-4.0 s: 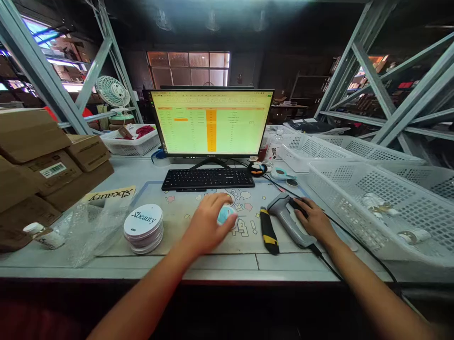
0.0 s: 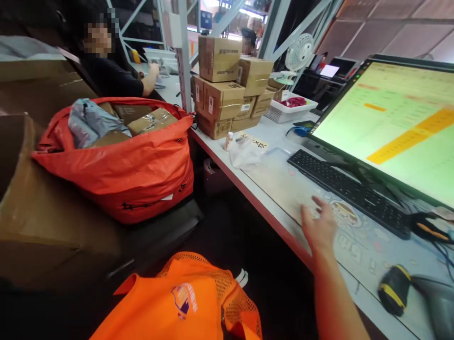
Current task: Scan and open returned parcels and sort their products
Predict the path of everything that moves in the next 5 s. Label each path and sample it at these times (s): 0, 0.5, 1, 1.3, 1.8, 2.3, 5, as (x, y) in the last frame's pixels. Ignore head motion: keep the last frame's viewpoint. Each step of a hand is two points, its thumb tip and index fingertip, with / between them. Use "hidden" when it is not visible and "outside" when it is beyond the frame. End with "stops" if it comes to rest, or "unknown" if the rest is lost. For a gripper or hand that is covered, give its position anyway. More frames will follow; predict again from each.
small white bottle: (229, 141) (229, 141) (230, 143) (253, 125) (327, 198) (317, 200) hidden
grey barcode scanner: (436, 302) (436, 302) (453, 306) outside (410, 263) (394, 245) (453, 318)
Sbeauty mask pouch: (248, 148) (248, 148) (248, 148) (248, 148) (248, 148) (248, 148) (276, 195)
right hand: (307, 206)/(314, 198) (376, 237)/(384, 234) (430, 301)/outside (448, 307)/outside (413, 289)/(411, 291) (396, 264)/(394, 264) outside

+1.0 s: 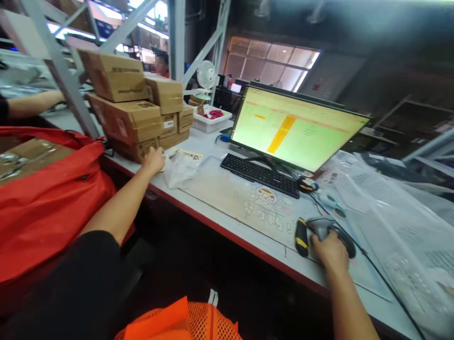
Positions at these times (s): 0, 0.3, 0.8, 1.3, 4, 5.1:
small white bottle: (161, 161) (174, 142) (246, 193) (241, 197) hidden hidden
grey barcode scanner: (323, 230) (328, 227) (296, 222) (289, 210) (325, 237) (325, 237)
Sbeauty mask pouch: (183, 163) (183, 163) (183, 163) (183, 163) (219, 199) (239, 221)
left hand: (167, 156)/(166, 153) (172, 142)/(171, 139) (241, 191)/(238, 193) (234, 195)/(235, 198) (213, 230)/(217, 210) (241, 173)/(238, 165)
right hand: (315, 233)/(330, 232) (321, 233)/(328, 236) (301, 239)/(302, 239) (294, 223)/(293, 222) (375, 253)/(376, 253) (338, 239)/(337, 231)

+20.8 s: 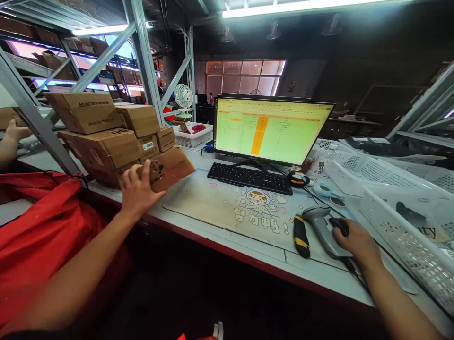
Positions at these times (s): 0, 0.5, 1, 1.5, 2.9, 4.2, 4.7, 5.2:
black computer mouse: (339, 227) (341, 229) (347, 231) (345, 229) (347, 230) stops
left hand: (163, 190)/(146, 159) (207, 182)/(206, 175) (218, 174)/(219, 167) (219, 174)/(221, 172) stops
right hand: (335, 225)/(337, 220) (334, 226)/(339, 220) (337, 229)/(340, 221) (336, 226)/(342, 222) (341, 229)/(341, 223) stops

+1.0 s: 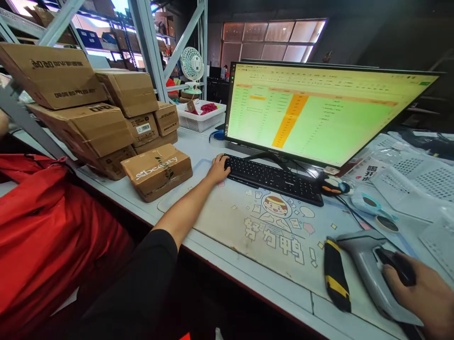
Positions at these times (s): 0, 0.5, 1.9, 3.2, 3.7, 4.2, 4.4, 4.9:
right hand: (381, 261)/(386, 249) (383, 260)/(393, 255) (388, 262)/(386, 252) (392, 264)/(391, 255) stops

